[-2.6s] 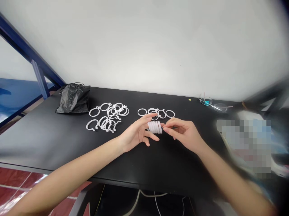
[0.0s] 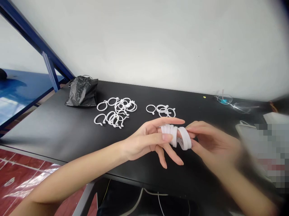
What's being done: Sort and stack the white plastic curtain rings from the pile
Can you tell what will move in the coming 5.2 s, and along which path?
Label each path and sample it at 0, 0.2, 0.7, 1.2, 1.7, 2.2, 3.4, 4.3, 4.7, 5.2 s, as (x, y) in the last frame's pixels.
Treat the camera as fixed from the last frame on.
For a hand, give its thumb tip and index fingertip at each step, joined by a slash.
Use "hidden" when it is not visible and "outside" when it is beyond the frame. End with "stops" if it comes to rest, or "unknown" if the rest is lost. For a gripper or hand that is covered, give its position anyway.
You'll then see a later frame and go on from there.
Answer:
stack of white curtain rings: (175, 136) (175, 135) (176, 127) (185, 143) (186, 142) (174, 132) (166, 137) (162, 139) (162, 140) (162, 143)
left hand: (172, 136)/(185, 122) (173, 137)/(184, 122) (186, 161)/(192, 152) (192, 184)/(203, 176) (188, 170)/(180, 166) (170, 141)/(172, 119) (161, 138)/(164, 134) (161, 138)/(162, 137) (161, 142)/(161, 141) (162, 137)/(170, 132)
right hand: (187, 138)/(188, 132) (185, 138)/(187, 133) (179, 131)/(169, 127) (174, 136)/(162, 131) (174, 137)/(171, 134) (173, 136)/(174, 138) (162, 144)/(163, 148) (166, 139)/(167, 153) (168, 142)/(169, 157) (168, 143)/(169, 157)

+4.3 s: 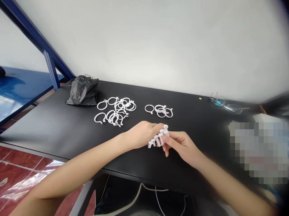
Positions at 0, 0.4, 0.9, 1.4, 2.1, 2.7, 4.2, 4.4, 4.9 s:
stack of white curtain rings: (159, 137) (159, 137) (159, 140) (158, 140) (159, 134) (158, 137) (160, 135) (161, 136) (164, 132)
left hand: (159, 136)/(159, 135) (159, 139)/(158, 139) (160, 135)/(167, 130) (159, 135)/(155, 137) (157, 134)/(155, 135) (158, 141)/(152, 140) (159, 139)/(150, 139) (160, 139)/(158, 136) (158, 133)/(160, 134)
right hand: (163, 136)/(163, 149) (165, 138)/(165, 152) (165, 139)/(165, 153) (161, 140)/(156, 148) (161, 140)/(158, 146) (161, 143)/(158, 157) (161, 142)/(156, 145) (155, 150)/(155, 146) (156, 144)/(156, 144)

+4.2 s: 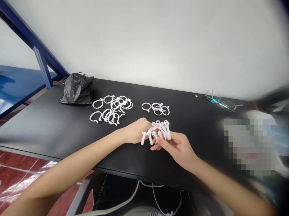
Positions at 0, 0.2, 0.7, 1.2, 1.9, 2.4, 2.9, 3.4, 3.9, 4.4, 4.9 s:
stack of white curtain rings: (157, 132) (158, 133) (161, 130) (165, 131) (141, 115) hidden hidden hidden hidden hidden hidden
small bunch of white curtain rings: (156, 109) (156, 109) (156, 109) (156, 109) (156, 109) (156, 109) (156, 109) (160, 108) (175, 118) (176, 116) (173, 117)
left hand: (156, 136)/(146, 136) (158, 137)/(155, 134) (155, 130)/(157, 131) (158, 132)/(150, 142) (140, 114)/(144, 115) (104, 106)/(109, 100) (102, 106)/(108, 101) (149, 108)/(148, 110) (168, 110)/(162, 112) (165, 108)/(163, 116) (167, 110)/(163, 121)
right hand: (157, 139)/(152, 142) (151, 147)/(151, 144) (152, 141)/(153, 142) (156, 141)/(158, 148) (168, 124)/(164, 119) (175, 119)/(169, 120) (178, 113)/(175, 111) (169, 114)/(167, 113) (180, 118)/(178, 114) (181, 113)/(183, 110) (178, 115)/(178, 113)

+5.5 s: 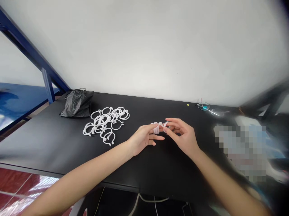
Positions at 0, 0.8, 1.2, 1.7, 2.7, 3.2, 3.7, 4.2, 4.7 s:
small bunch of white curtain rings: (158, 127) (156, 128) (156, 127) (165, 133) (162, 138) (163, 136) (161, 141) (158, 137) (157, 136)
left hand: (158, 123)/(165, 126) (162, 123)/(164, 130) (162, 125)/(164, 127) (174, 145)/(175, 148) (166, 145)/(164, 146) (159, 136)/(166, 128) (158, 141)/(164, 138) (155, 137)/(157, 136) (156, 136)/(163, 134)
right hand: (164, 128)/(165, 121) (161, 133)/(162, 129) (162, 133)/(164, 130) (161, 134)/(154, 128) (166, 147)/(163, 136) (157, 143)/(160, 146) (159, 139)/(154, 148) (157, 136)/(154, 148) (156, 142)/(156, 151)

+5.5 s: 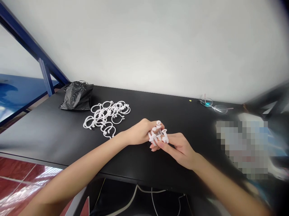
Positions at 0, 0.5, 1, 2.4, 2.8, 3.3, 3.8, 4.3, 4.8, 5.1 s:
small bunch of white curtain rings: (158, 134) (159, 134) (168, 121) (174, 116) (179, 114) (163, 120) hidden hidden hidden hidden
pile of white curtain rings: (107, 116) (107, 116) (107, 116) (134, 117) (152, 123) (153, 126) (154, 122) (151, 121) stops
left hand: (159, 134)/(162, 135) (165, 130)/(158, 139) (160, 133)/(162, 123) (141, 127)/(140, 110) (160, 135)/(160, 117) (148, 154)/(152, 116) (148, 130)/(149, 113) (147, 139)/(149, 106) (152, 126)/(154, 111) (152, 130)/(153, 111)
right hand: (158, 143)/(152, 152) (154, 148)/(152, 152) (168, 123)/(166, 129) (167, 123)/(163, 121) (168, 119)/(167, 117) (161, 124)/(159, 124) (169, 118)/(164, 119) (157, 137)/(161, 107) (158, 125)/(157, 116) (160, 122)/(160, 115)

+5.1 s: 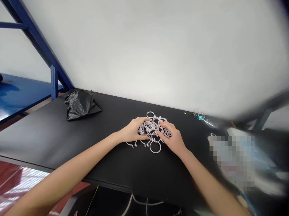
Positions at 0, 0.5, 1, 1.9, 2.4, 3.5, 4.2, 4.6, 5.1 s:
a few white curtain rings: hidden hidden hidden hidden hidden hidden (149, 122) (162, 134) (159, 135)
left hand: (150, 139)/(151, 121) (138, 146)/(147, 120) (147, 133)/(148, 122) (144, 130)/(146, 119) (147, 137)/(149, 127) (148, 129)/(148, 129) (150, 130)/(148, 131) (158, 145)/(160, 142) (161, 146)/(163, 144)
right hand: (158, 131)/(158, 125) (157, 143)/(159, 122) (159, 132)/(159, 127) (160, 132)/(160, 127) (155, 134)/(153, 129) (162, 128)/(161, 128) (165, 127)/(165, 127) (167, 131)/(166, 133) (164, 133)/(162, 134)

